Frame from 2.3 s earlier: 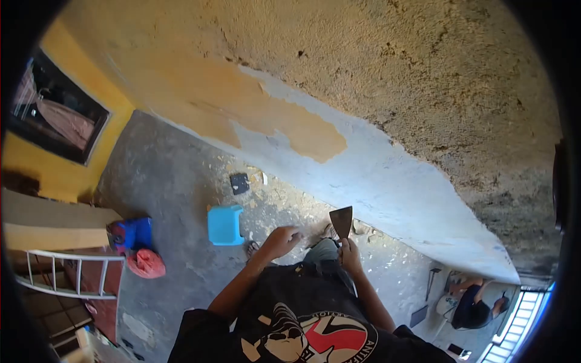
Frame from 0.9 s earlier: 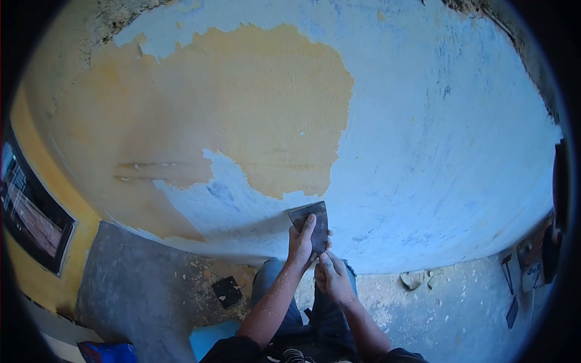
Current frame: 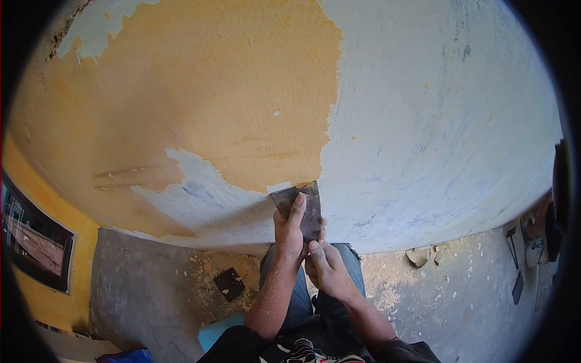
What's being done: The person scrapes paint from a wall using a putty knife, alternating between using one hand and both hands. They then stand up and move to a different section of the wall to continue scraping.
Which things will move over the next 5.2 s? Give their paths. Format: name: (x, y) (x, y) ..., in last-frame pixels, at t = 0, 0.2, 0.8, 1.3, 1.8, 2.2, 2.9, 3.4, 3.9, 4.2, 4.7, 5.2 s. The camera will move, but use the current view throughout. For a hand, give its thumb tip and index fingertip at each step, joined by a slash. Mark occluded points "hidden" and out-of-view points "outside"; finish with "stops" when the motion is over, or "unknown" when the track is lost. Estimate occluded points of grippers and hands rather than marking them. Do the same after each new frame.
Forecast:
metal putty knife: (308, 218) (311, 216) (321, 207) (323, 218) (294, 194) (308, 204) (313, 218) (313, 220) (304, 212) (306, 218) (298, 209) (301, 221)
left hand: (300, 195)/(310, 204) (302, 196)/(316, 204) (305, 187)/(323, 195) (308, 196)/(326, 205) (275, 179)/(301, 189) (292, 186)/(312, 196) (297, 198)/(315, 207) (299, 198)/(314, 208) (291, 195)/(307, 203) (294, 197)/(308, 205) (282, 189)/(300, 198) (285, 201)/(301, 211)
right hand: (314, 243)/(310, 259) (323, 241)/(317, 257) (334, 233)/(332, 251) (332, 245)/(330, 258) (313, 230)/(310, 238) (318, 235)/(317, 244) (319, 243)/(318, 249) (318, 242)/(316, 255) (313, 242)/(313, 248) (312, 246)/(312, 254) (309, 233)/(309, 248) (307, 247)/(305, 251)

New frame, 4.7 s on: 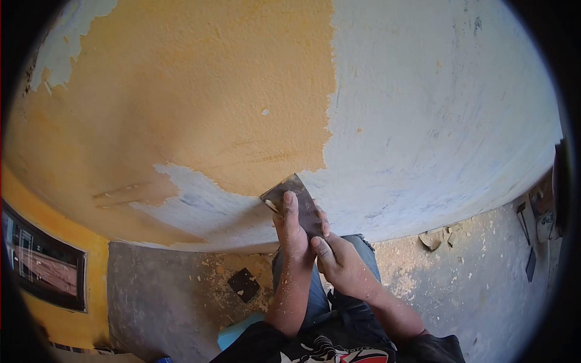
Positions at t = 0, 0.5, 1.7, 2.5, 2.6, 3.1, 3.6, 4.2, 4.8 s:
metal putty knife: (304, 211) (308, 223) (287, 219) (285, 217) (290, 218) (265, 202) (289, 224) (283, 226) (272, 223)
left hand: (284, 193)/(305, 199) (289, 205)/(308, 212) (270, 200)/(291, 208) (266, 195)/(292, 206) (268, 195)/(293, 205) (244, 191)/(276, 200) (261, 203)/(288, 211) (261, 206)/(284, 212) (253, 208)/(277, 214)
right hand: (318, 237)/(320, 251) (317, 251)/(316, 254) (298, 246)/(300, 255) (296, 246)/(296, 252) (297, 246)/(299, 255) (284, 244)/(289, 252) (295, 250)/(298, 248) (294, 252)/(298, 256) (285, 250)/(290, 255)

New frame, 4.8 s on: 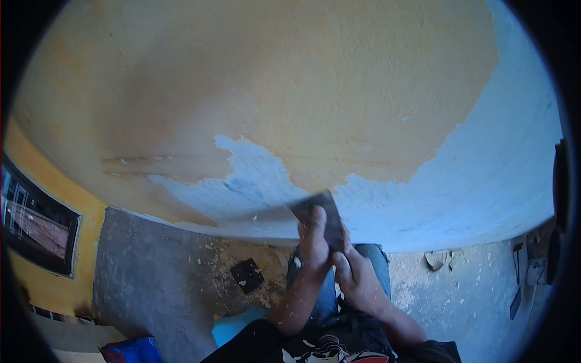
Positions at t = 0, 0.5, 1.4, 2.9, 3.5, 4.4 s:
metal putty knife: (330, 226) (333, 222) (316, 220) (308, 209) (310, 225) (314, 225)
left hand: (315, 208)/(336, 217) (320, 206)/(334, 212) (300, 203)/(319, 211) (292, 193)/(312, 203) (301, 204)/(313, 216) (297, 210)/(309, 210)
right hand: (340, 257)/(339, 261) (339, 254)/(341, 238) (326, 254)/(325, 249) (318, 249)/(316, 246) (312, 257)/(310, 267) (332, 267)/(333, 245)

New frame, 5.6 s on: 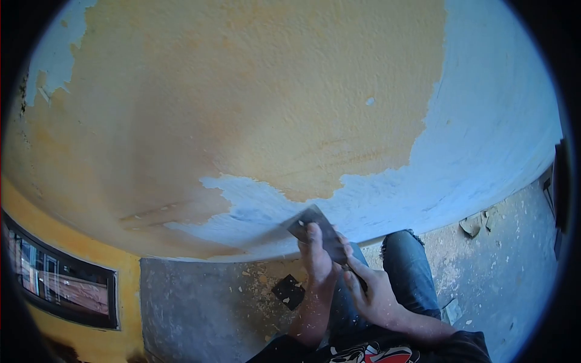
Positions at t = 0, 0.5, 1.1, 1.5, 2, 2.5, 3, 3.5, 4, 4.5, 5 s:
metal putty knife: (327, 239) (313, 235) (319, 239) (302, 228) (308, 232) (313, 237) (417, 227) (405, 197) (418, 211) (416, 212) (410, 197)
left hand: (304, 221)/(322, 221) (296, 221)/(315, 221) (290, 219)/(311, 222) (283, 217)/(304, 221) (280, 215)/(305, 217) (284, 216)/(306, 220) (402, 213)/(412, 200) (394, 185)/(402, 177) (400, 191)/(407, 185) (402, 192)/(413, 193) (387, 181)/(401, 181)
right hand: (348, 274)/(346, 248) (340, 273)/(338, 249) (335, 275)/(333, 251) (329, 274)/(327, 249) (330, 272)/(328, 247) (331, 271)/(328, 249) (433, 268)/(429, 247) (437, 246)/(429, 227) (438, 250)/(430, 235) (433, 253)/(427, 244) (434, 233)/(427, 219)

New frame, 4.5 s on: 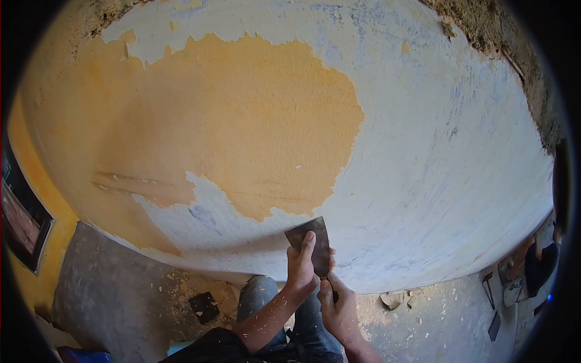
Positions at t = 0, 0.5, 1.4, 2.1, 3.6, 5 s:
metal putty knife: (319, 250) (316, 238) (301, 235) (290, 234) (298, 236) (330, 240)
left hand: (311, 233)/(321, 238) (301, 220)/(314, 227) (287, 223)/(305, 231) (278, 223)/(296, 231) (284, 221)/(304, 228) (308, 224)/(329, 231)
right hand: (326, 283)/(324, 278) (328, 267)/(327, 258) (315, 274)/(315, 261) (310, 274)/(308, 267) (318, 272)/(317, 266) (347, 276)/(344, 259)

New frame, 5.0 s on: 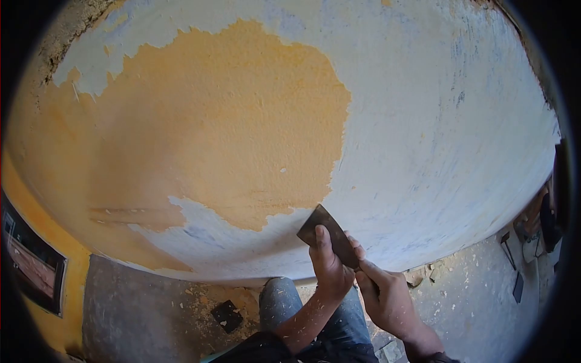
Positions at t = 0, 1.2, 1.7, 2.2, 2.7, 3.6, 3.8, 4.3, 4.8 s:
metal putty knife: (337, 240) (360, 297) (425, 235) (424, 152) (422, 156) (426, 160) (388, 143) (390, 144) (400, 133)
left hand: (310, 227)/(334, 230) (332, 272)/(354, 275) (428, 235)/(450, 207) (459, 161)/(450, 158) (458, 173)/(447, 174) (453, 174)/(443, 173) (432, 157)/(425, 158) (434, 156)/(426, 156) (451, 166)/(441, 160)
right hand: (360, 279)/(355, 260) outside/(369, 349) (515, 255)/(482, 268) (540, 196)/(509, 216) (536, 241)/(500, 241) (532, 235)/(502, 238) (520, 198)/(490, 207) (526, 210)/(495, 214) (538, 224)/(504, 228)

